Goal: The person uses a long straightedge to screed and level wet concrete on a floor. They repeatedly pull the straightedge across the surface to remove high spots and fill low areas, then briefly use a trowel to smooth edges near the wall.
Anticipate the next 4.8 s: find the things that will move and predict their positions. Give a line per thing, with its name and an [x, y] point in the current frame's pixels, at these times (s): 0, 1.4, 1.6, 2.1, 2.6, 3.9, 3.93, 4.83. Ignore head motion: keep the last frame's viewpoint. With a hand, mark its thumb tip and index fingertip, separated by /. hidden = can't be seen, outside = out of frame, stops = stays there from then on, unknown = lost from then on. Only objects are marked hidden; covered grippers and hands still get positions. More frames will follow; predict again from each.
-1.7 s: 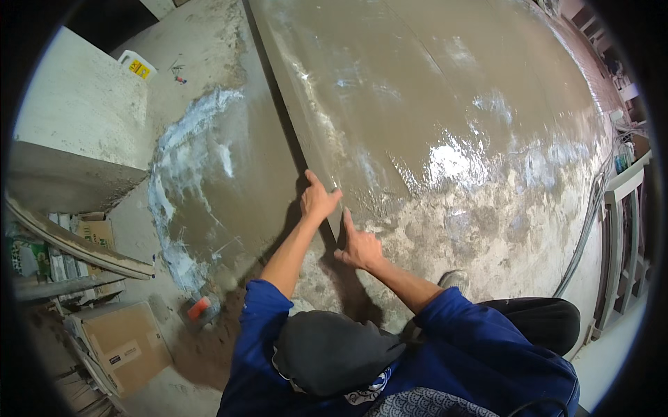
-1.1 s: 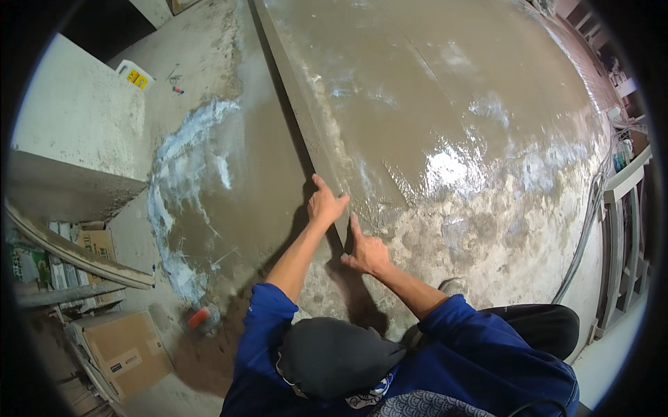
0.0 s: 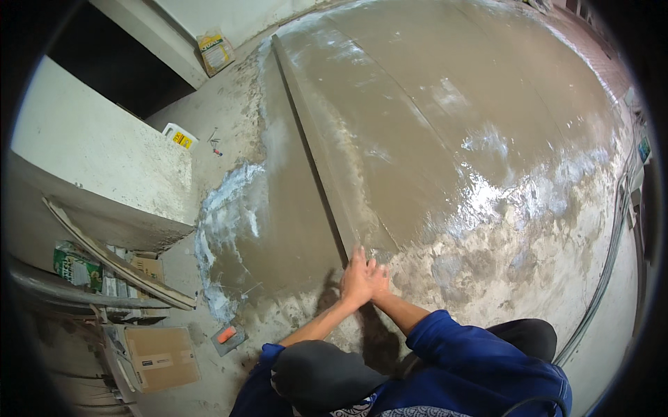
long metal straightedge: [316, 149] [312, 148] [313, 151] [306, 158] [311, 153] [360, 119] [362, 117] [373, 115]
left hand: [383, 263]/[353, 236] [345, 198]/[324, 194] [344, 205]/[325, 202] [353, 215]/[331, 213] [358, 209]/[336, 205] [384, 173]/[361, 160] [388, 173]/[365, 159] [396, 152]/[372, 141]
right hand: [357, 282]/[364, 252] [355, 284]/[366, 271] [356, 295]/[367, 282] [375, 305]/[386, 287] [379, 294]/[390, 279] [377, 261]/[394, 249] [380, 261]/[397, 249] [396, 233]/[408, 221]

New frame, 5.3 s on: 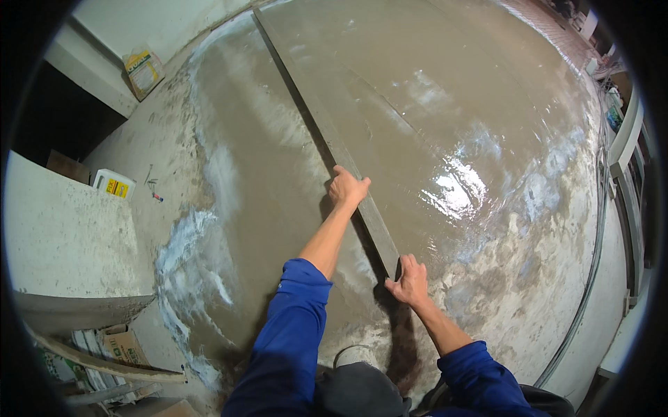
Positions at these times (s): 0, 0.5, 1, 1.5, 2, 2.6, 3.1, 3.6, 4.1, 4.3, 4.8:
long metal straightedge: [330, 136] [290, 143] [267, 150] [264, 155] [265, 167] [272, 210] [279, 221] [266, 240] [261, 253] [263, 247] [278, 215]
left hand: [366, 181]/[331, 168] [333, 182]/[298, 174] [312, 183]/[278, 178] [310, 192]/[275, 186] [306, 199]/[278, 199] [350, 274]/[323, 271] [342, 266]/[305, 266] [333, 290]/[307, 292] [330, 296]/[303, 300] [328, 287]/[297, 290] [325, 252]/[294, 250]
right hand: [388, 281]/[400, 265] [365, 279]/[376, 262] [349, 276]/[359, 260] [348, 287]/[359, 271] [349, 297]/[358, 278] [400, 356]/[408, 331] [400, 362]/[407, 337] [395, 376]/[401, 354] [397, 375]/[402, 357] [394, 371]/[398, 352] [385, 347]/[392, 328]

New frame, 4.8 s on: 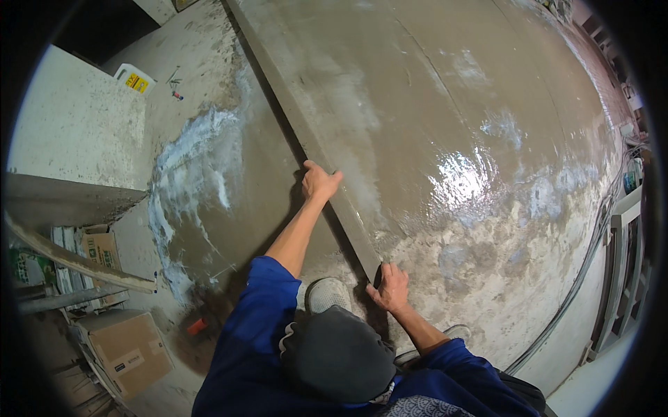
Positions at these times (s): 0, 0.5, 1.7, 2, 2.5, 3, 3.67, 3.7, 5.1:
long metal straightedge: [303, 127] [314, 106] [297, 115] [312, 103] [348, 88] [386, 66] [439, 63] [442, 63] [444, 56]
left hand: [338, 175]/[307, 167] [353, 155]/[322, 145] [341, 168]/[316, 166] [352, 151]/[325, 147] [380, 132]/[355, 127] [408, 107]/[377, 96] [453, 95]/[421, 80] [454, 96]/[423, 80] [469, 117]/[432, 96]
right hand: [369, 289]/[382, 271] [376, 270]/[388, 254] [373, 283]/[386, 262] [382, 266]/[396, 249] [408, 246]/[421, 229] [429, 213]/[443, 199] [467, 190]/[480, 181] [468, 189]/[481, 178] [470, 190]/[486, 170]

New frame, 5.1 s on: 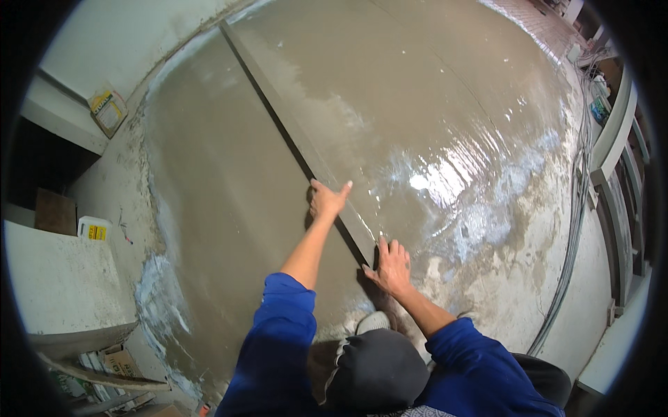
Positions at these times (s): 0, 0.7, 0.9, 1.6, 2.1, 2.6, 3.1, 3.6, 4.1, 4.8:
long metal straightedge: [296, 136] [322, 116] [345, 103] [365, 99] [305, 130] [295, 143] [343, 117] [394, 71] [433, 74] [433, 74]
left hand: [350, 187]/[307, 181] [372, 169]/[334, 157] [391, 153]/[354, 141] [403, 147]/[377, 143] [356, 177]/[321, 176] [344, 184]/[313, 185] [381, 154]/[345, 152] [426, 108]/[401, 104] [445, 85]/[410, 85] [445, 77]/[407, 75]
right hand: [368, 270]/[383, 240] [391, 237]/[402, 221] [408, 220]/[418, 205] [427, 228]/[438, 209] [398, 257]/[404, 234] [389, 256]/[395, 236] [421, 226]/[427, 205] [462, 169]/[468, 154] [486, 132]/[488, 117] [526, 123]/[521, 105]

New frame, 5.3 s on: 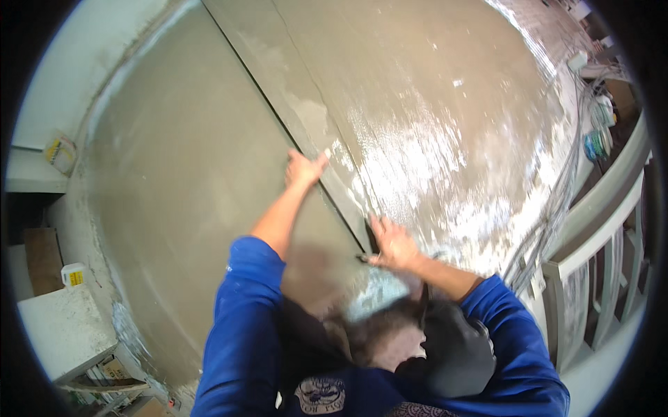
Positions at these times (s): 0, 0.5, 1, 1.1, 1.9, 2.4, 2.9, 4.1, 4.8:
long metal straightedge: [286, 117] [275, 102] [285, 102] [289, 106] [317, 127] [327, 94] [341, 76] [361, 62] [387, 74]
left hand: [329, 155]/[293, 155] [330, 165]/[296, 157] [339, 166]/[301, 154] [340, 166]/[301, 153] [363, 168]/[324, 159] [376, 145]/[339, 136] [389, 127]/[351, 116] [405, 119]/[370, 104] [427, 130]/[394, 116]
right hand: [371, 260]/[377, 217] [352, 247]/[361, 215] [364, 245]/[372, 216] [365, 245]/[373, 215] [389, 248]/[394, 219] [406, 221]/[411, 192] [414, 203]/[420, 176] [425, 192]/[432, 167] [439, 214]/[451, 198]

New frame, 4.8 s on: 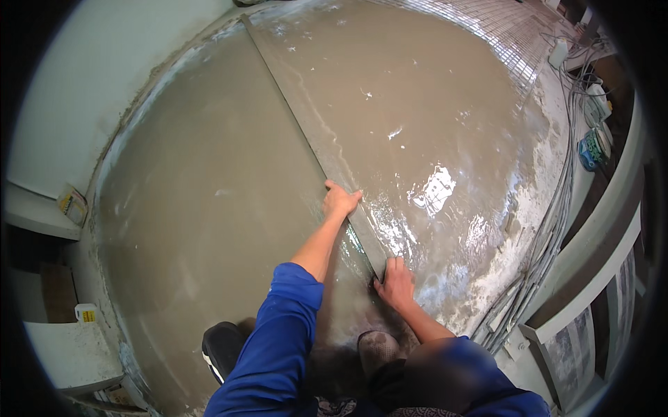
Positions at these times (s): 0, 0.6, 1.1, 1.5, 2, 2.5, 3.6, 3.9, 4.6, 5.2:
long metal straightedge: [314, 141] [304, 132] [257, 158] [216, 209] [214, 219] [237, 248] [239, 230] [228, 211] [228, 194] [250, 188]
left hand: [360, 194]/[326, 184] [340, 173]/[307, 165] [304, 202]/[267, 196] [270, 250]/[242, 249] [265, 256]/[238, 254] [281, 275]/[252, 271] [272, 249]/[243, 246] [269, 245]/[236, 240] [279, 237]/[248, 232] [298, 231]/[264, 224]
right hand: [376, 284]/[390, 267] [370, 287]/[382, 270] [354, 314]/[364, 294] [328, 339]/[335, 320] [317, 342]/[324, 324] [324, 352]/[329, 319] [316, 333]/[319, 305] [313, 329]/[317, 301] [319, 320]/[322, 288] [337, 317]/[342, 284]

